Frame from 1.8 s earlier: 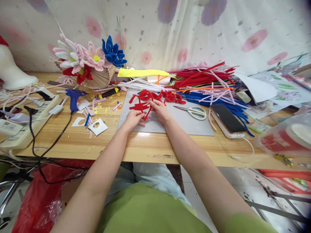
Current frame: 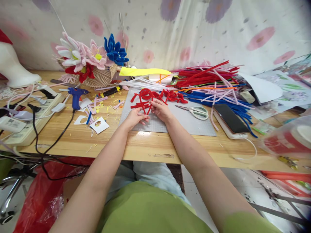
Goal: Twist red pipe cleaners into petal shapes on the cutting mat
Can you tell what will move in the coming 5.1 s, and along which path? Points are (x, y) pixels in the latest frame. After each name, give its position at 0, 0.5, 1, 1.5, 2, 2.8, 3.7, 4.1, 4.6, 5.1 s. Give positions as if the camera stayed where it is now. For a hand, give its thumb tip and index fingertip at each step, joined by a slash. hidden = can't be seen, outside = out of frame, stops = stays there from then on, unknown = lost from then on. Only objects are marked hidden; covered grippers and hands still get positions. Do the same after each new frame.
long folded red pipe cleaner: (146, 100) (148, 107) (154, 108) (154, 105) (155, 106) (133, 103) (126, 100) (112, 96) (129, 101) (129, 103)
left hand: (149, 116)/(148, 108) (149, 112)/(147, 105) (150, 117)/(149, 107) (147, 115)/(149, 106) (149, 116)/(150, 108) (135, 101)/(133, 102) (129, 103)/(130, 102) (120, 102)/(119, 100) (135, 108)/(133, 105) (135, 107)/(132, 105)
right hand: (151, 103)/(149, 103) (148, 102)/(149, 105) (158, 97)/(163, 100) (163, 94)/(165, 96) (163, 93)/(169, 100) (143, 110)/(146, 112) (148, 108)/(146, 107) (147, 109)/(143, 106) (147, 112)/(144, 111) (144, 108)/(145, 107)

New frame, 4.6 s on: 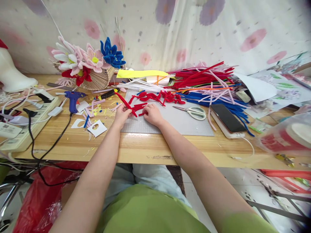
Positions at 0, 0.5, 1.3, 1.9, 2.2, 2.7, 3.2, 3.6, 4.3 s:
long folded red pipe cleaner: (126, 104) (127, 105) (130, 107) (131, 107) (131, 107) (131, 106) (128, 105) (126, 106) (121, 110)
left hand: (133, 110)/(131, 107) (133, 109)/(130, 107) (134, 108)/(132, 107) (137, 109)/(136, 108) (136, 109)/(135, 109) (136, 108)/(134, 109) (132, 104)/(130, 106) (127, 102)/(130, 103) (111, 105)/(114, 104)
right hand: (145, 114)/(142, 113) (142, 110)/(143, 109) (140, 111)/(143, 111) (142, 109)/(145, 108) (142, 109)/(144, 105) (139, 114)/(139, 112) (137, 113)/(136, 113) (136, 112)/(136, 114) (135, 117)/(139, 121)

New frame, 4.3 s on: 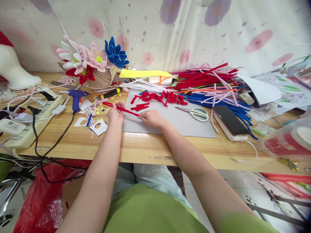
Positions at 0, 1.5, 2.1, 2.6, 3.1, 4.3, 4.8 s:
long folded red pipe cleaner: (123, 109) (125, 106) (129, 102) (128, 107) (108, 98) (136, 109) (139, 110)
left hand: (113, 104)/(117, 103) (119, 93)/(117, 92) (120, 89)/(124, 88) (121, 89)/(123, 87) (90, 68)/(96, 72) (144, 109)/(141, 107) (143, 109)/(140, 105)
right hand: (137, 116)/(141, 121) (127, 112)/(129, 117) (138, 112)/(141, 121) (131, 114)/(134, 121) (132, 110)/(135, 117) (140, 114)/(142, 116) (141, 111)/(143, 112)

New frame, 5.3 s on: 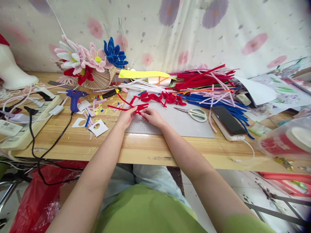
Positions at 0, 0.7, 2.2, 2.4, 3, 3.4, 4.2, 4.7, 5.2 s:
long folded red pipe cleaner: (131, 109) (126, 109) (126, 109) (124, 110) (127, 101) (130, 99) (110, 98) (128, 103) (136, 104)
left hand: (137, 108)/(137, 107) (110, 97)/(119, 102) (110, 95)/(111, 97) (107, 97)/(108, 98) (114, 89)/(119, 91) (139, 105)/(139, 105) (120, 102)/(120, 102) (132, 107)/(130, 109) (140, 112)/(137, 111)
right hand: (140, 113)/(141, 116) (137, 113)/(137, 119) (136, 117)/(138, 120) (133, 118)/(134, 120) (137, 116)/(137, 118) (139, 112)/(138, 115) (136, 115)/(137, 122) (147, 109)/(146, 107) (151, 110)/(151, 109)

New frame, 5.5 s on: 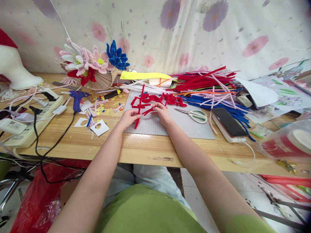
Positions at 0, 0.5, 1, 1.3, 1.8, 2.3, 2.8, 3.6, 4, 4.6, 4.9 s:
long folded red pipe cleaner: (140, 106) (140, 112) (142, 110) (144, 108) (147, 107) (145, 110) (143, 116) (147, 113) (147, 112) (151, 108) (151, 108)
short red pipe cleaner piece: (148, 111) (151, 114) (150, 116) (146, 117) (151, 108) hidden hidden hidden hidden hidden hidden
left hand: (142, 116)/(140, 114) (142, 117)/(141, 110) (145, 116)/(141, 113) (142, 114)/(141, 111) (142, 114)/(141, 112) (146, 114)/(141, 110) (146, 114)/(142, 116) (149, 115)/(147, 111) (150, 118)/(146, 113) (150, 120)/(148, 112) (150, 120)/(149, 113)
right hand: (153, 109)/(154, 108) (153, 111)/(151, 107) (149, 113)/(144, 109) (148, 113)/(147, 109) (155, 105)/(158, 103) (148, 109)/(149, 106) (144, 107)/(146, 109) (148, 102)/(151, 106) (147, 101)/(150, 106) (150, 97)/(154, 102) (152, 97)/(155, 102)

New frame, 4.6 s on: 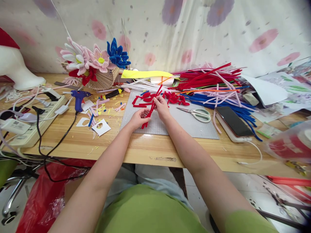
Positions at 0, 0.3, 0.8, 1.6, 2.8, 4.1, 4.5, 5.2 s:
long folded red pipe cleaner: (153, 107) (153, 108) (144, 107) (137, 105) (138, 106) (132, 106) stops
left hand: (152, 120)/(150, 112) (152, 119)/(150, 112) (147, 109)/(143, 109) (143, 107)/(138, 108) (142, 108)/(138, 107) (136, 104)/(133, 107) (141, 106)/(137, 107) (137, 107)/(127, 107)
right hand: (152, 96)/(155, 101) (154, 96)/(157, 101) (148, 101)/(152, 98) (144, 110)/(146, 112) (142, 111)/(144, 113) (138, 116)/(141, 120) (141, 109)/(140, 118) (141, 116)/(142, 118)

